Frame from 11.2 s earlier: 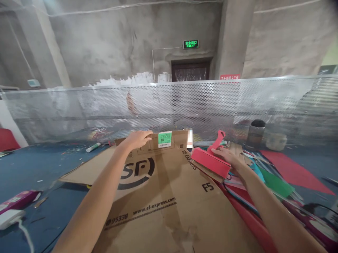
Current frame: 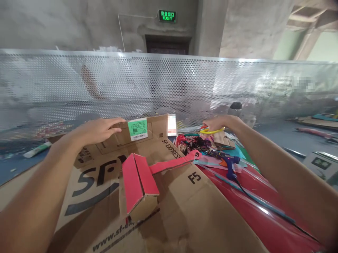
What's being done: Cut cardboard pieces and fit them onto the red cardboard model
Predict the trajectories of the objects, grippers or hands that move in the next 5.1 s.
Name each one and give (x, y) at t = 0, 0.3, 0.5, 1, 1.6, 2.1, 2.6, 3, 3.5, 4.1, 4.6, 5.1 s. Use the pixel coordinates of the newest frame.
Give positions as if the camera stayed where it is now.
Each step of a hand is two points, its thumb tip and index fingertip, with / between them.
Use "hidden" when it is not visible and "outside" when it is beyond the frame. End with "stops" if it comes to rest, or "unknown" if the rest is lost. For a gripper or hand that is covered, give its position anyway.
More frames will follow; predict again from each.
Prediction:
large SF Express cardboard sheet: hidden (166, 202) (166, 200) (166, 196) (166, 198) (169, 194) (169, 197) (169, 197) (122, 201) (118, 208) (120, 210) (117, 208)
yellow and red scissors: (209, 131) (229, 121) (227, 123) (197, 131) (191, 137) (193, 135) (187, 138) (187, 139) (182, 138) (179, 138) (181, 139) (174, 141)
right hand: (206, 137)/(207, 132) (214, 122)/(219, 119) (216, 127)/(220, 123) (193, 139)/(190, 131) (185, 141)/(184, 138) (189, 138)/(189, 136) (181, 141)/(181, 137) (181, 141)/(183, 139) (175, 142)/(176, 136) (172, 142)/(174, 137) (174, 144)/(178, 139) (170, 145)/(169, 139)

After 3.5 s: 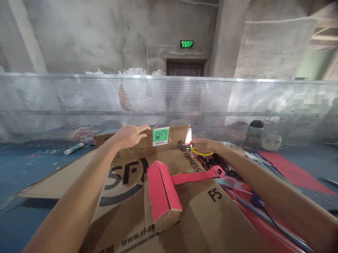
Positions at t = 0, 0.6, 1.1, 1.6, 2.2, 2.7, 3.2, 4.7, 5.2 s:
large SF Express cardboard sheet: (142, 207) (138, 214) (139, 216) (137, 213) (141, 207) (141, 211) (142, 210) (142, 214) (142, 216)
yellow and red scissors: (199, 151) (196, 151) (198, 152) (191, 154) (188, 152) (189, 154) (188, 154) (176, 156) (177, 157)
left hand: (146, 134)/(149, 130) (144, 132)/(149, 128) (148, 134)/(153, 130) (145, 133)/(150, 129) (147, 135)/(152, 131) (147, 137)/(151, 133) (150, 137)/(155, 133) (150, 137)/(143, 138) (144, 143)/(142, 141)
right hand: (191, 155)/(193, 149) (189, 154)/(190, 149) (190, 156)/(195, 152) (187, 157)/(185, 151) (181, 154)/(185, 149) (183, 158)/(186, 150) (182, 159)/(182, 150) (169, 158)/(172, 152) (170, 163)/(176, 155)

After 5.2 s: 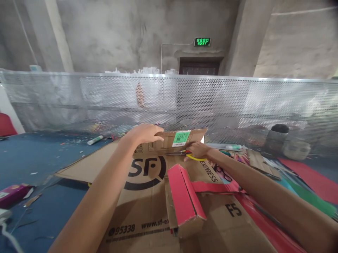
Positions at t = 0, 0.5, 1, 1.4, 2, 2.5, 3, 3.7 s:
large SF Express cardboard sheet: (160, 205) (160, 202) (159, 202) (160, 200) (159, 200) (161, 198) (160, 198) (161, 202)
yellow and red scissors: (191, 155) (185, 157) (184, 156) (183, 156) (176, 156) (178, 155) (170, 156) (173, 158)
right hand: (184, 160)/(190, 153) (181, 156)/(183, 151) (178, 158)/(183, 153) (178, 155)/(181, 150) (173, 156)/(176, 150) (174, 155)/(179, 150) (169, 156)/(174, 150) (168, 161)/(176, 154)

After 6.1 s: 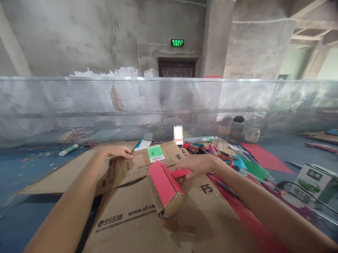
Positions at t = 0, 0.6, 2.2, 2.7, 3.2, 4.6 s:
large SF Express cardboard sheet: (164, 221) (164, 208) (133, 206) (69, 167) (61, 185) (73, 175)
red cardboard model: (174, 159) (186, 128) (211, 145) stops
cardboard strip with green label: (138, 164) (144, 159) (194, 188) (127, 160) (136, 146) (172, 199)
left hand: (133, 158)/(129, 161) (135, 149)/(132, 152) unknown

